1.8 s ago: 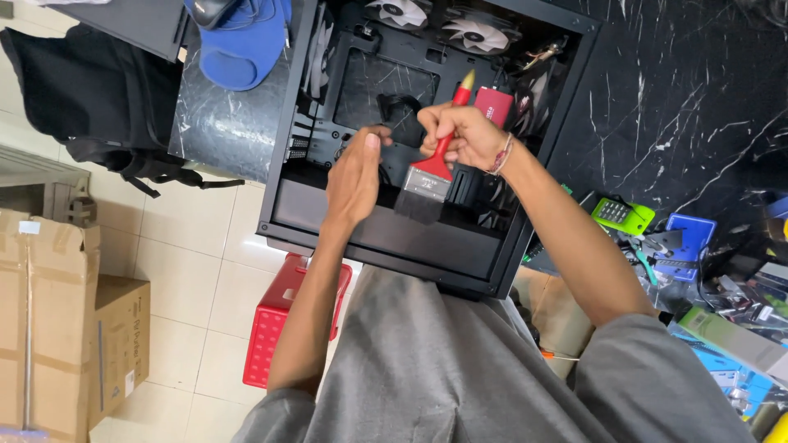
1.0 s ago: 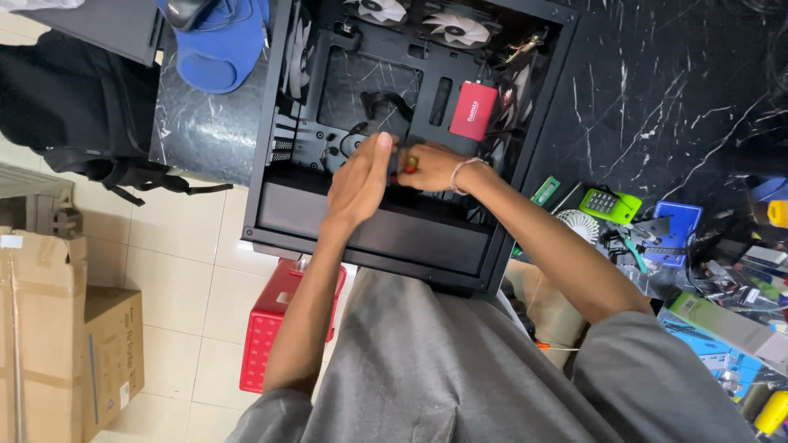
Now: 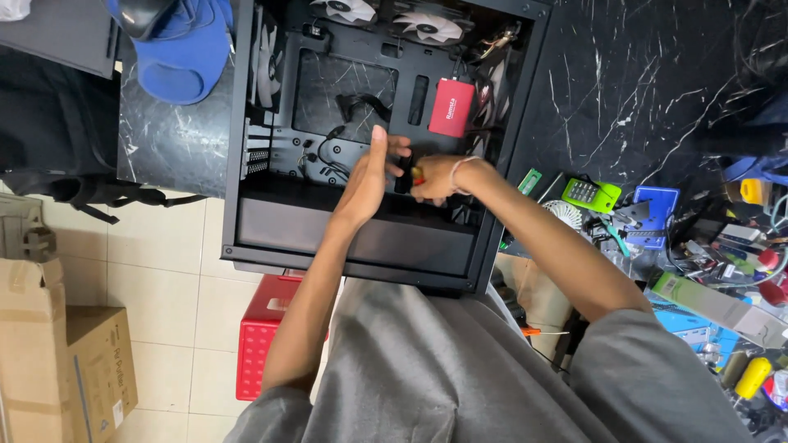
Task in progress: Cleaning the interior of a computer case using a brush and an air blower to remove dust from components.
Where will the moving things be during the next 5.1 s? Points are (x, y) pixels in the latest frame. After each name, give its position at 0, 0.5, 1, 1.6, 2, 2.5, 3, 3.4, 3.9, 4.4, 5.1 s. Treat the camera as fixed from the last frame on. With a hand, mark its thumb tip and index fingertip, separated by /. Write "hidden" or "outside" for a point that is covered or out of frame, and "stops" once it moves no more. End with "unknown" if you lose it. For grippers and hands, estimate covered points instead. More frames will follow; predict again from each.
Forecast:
red-handled paintbrush: (421, 182) (425, 185) (448, 182) (450, 186) (446, 185) (445, 189) (455, 189) (449, 190) (447, 180) (440, 165) (431, 87)
left hand: (374, 129)/(409, 142) (396, 130)/(411, 140) (433, 103)/(438, 131) (431, 116)/(412, 134) (428, 119)/(408, 137) (429, 121)/(408, 143) (429, 111)/(413, 141) (430, 114)/(411, 138) (427, 110)/(409, 135) (409, 132)/(395, 134) (360, 151)/(358, 147)
right hand: (412, 197)/(420, 203) (403, 180)/(424, 201) (444, 174)/(448, 162) (452, 174)/(446, 165) (475, 190)/(468, 177) (477, 219)/(470, 200) (474, 223)/(467, 201) (442, 172)/(435, 146) (436, 165)/(428, 136) (446, 157)/(434, 137) (447, 109)/(448, 97)

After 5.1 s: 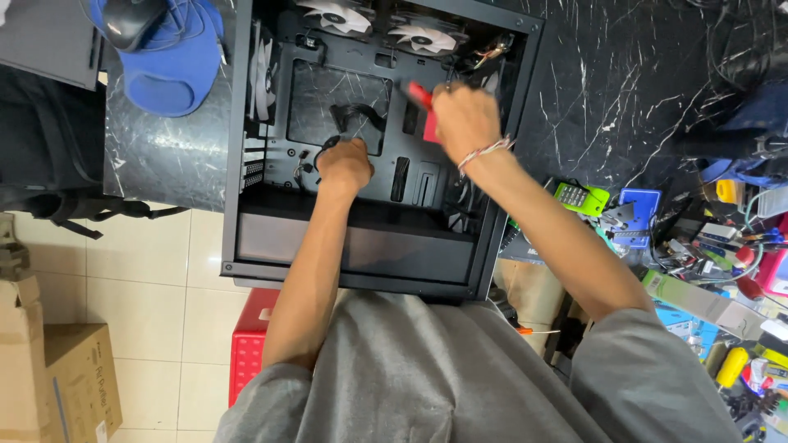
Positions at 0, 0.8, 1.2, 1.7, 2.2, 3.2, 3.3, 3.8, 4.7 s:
red-handled paintbrush: (426, 100) (378, 101) (363, 79) (307, 65) (358, 127) (490, 239) (494, 247) (476, 252) (401, 267)
left hand: (356, 162)/(354, 159) (346, 137)/(341, 116) (335, 143)/(312, 121) (300, 155)/(295, 157) (317, 167)/(312, 163) (492, 278)/(491, 265) (501, 285)/(497, 266) (484, 283)/(474, 262) (421, 295)/(422, 279)
right hand: (442, 121)/(443, 109) (398, 94)/(391, 100) (366, 95)/(372, 90) (312, 83)/(314, 72) (363, 142)/(363, 133) (481, 291)/(492, 266) (485, 293)/(495, 270) (482, 306)/(492, 287) (452, 291)/(442, 281)

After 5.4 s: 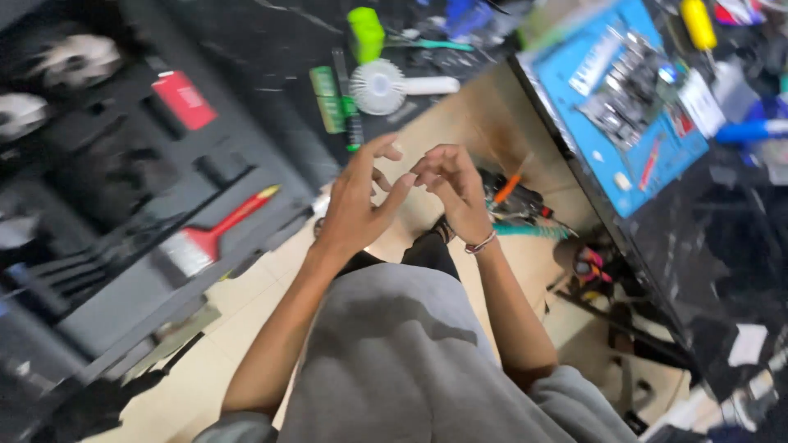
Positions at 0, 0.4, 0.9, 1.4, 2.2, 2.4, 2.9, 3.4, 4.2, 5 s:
red-handled paintbrush: (214, 234) (214, 234) (214, 234) (214, 234) (214, 234) (214, 234) (214, 234) (214, 234) (94, 220) outside
orange air blow gun with coiled hose: (508, 187) (508, 187) (508, 187) (493, 201) (510, 233) (518, 233) (513, 270) (231, 364) outside outside
left hand: (408, 180)/(394, 139) (538, 187)/(522, 169) (480, 198)/(471, 193) (482, 214)/(474, 213) (506, 247)/(491, 229) (518, 247)/(498, 231) (520, 248)/(484, 245) (293, 278)/(283, 273) (85, 228)/(78, 223) outside
right hand: (430, 179)/(429, 155) (535, 206)/(531, 193) (503, 197)/(512, 189) (500, 189)/(501, 187) (504, 231)/(499, 227) (511, 229)/(507, 221) (493, 273)/(491, 271) (284, 297)/(293, 301) outside/(80, 132) (88, 140)/(160, 132)

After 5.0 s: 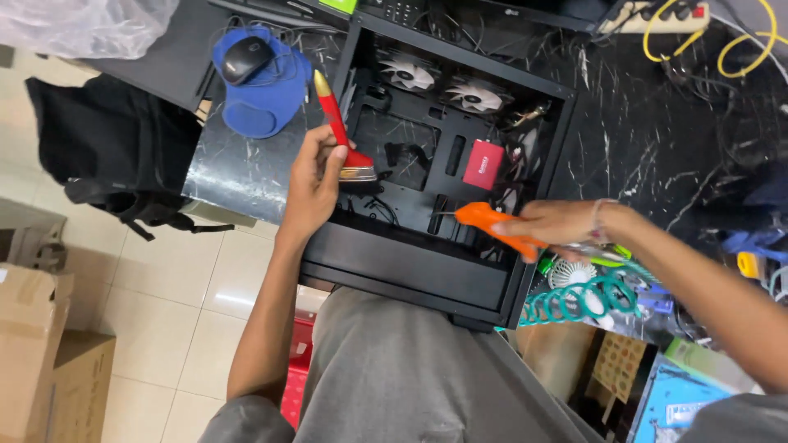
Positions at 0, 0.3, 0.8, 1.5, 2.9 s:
red-handled paintbrush: (342, 140) (398, 154) (419, 150) (366, 112) (407, 158)
orange air blow gun with coiled hose: (490, 223) (540, 188) (544, 199) (459, 173) (531, 169)
left hand: (341, 147)/(345, 128) (397, 159)/(398, 143) (420, 153)/(419, 139) (369, 119)/(366, 87) (409, 161)/(408, 148)
right hand: (502, 230)/(536, 261) (528, 215)/(571, 250) (540, 214)/(597, 238) (474, 166)/(475, 219) (520, 196)/(554, 208)

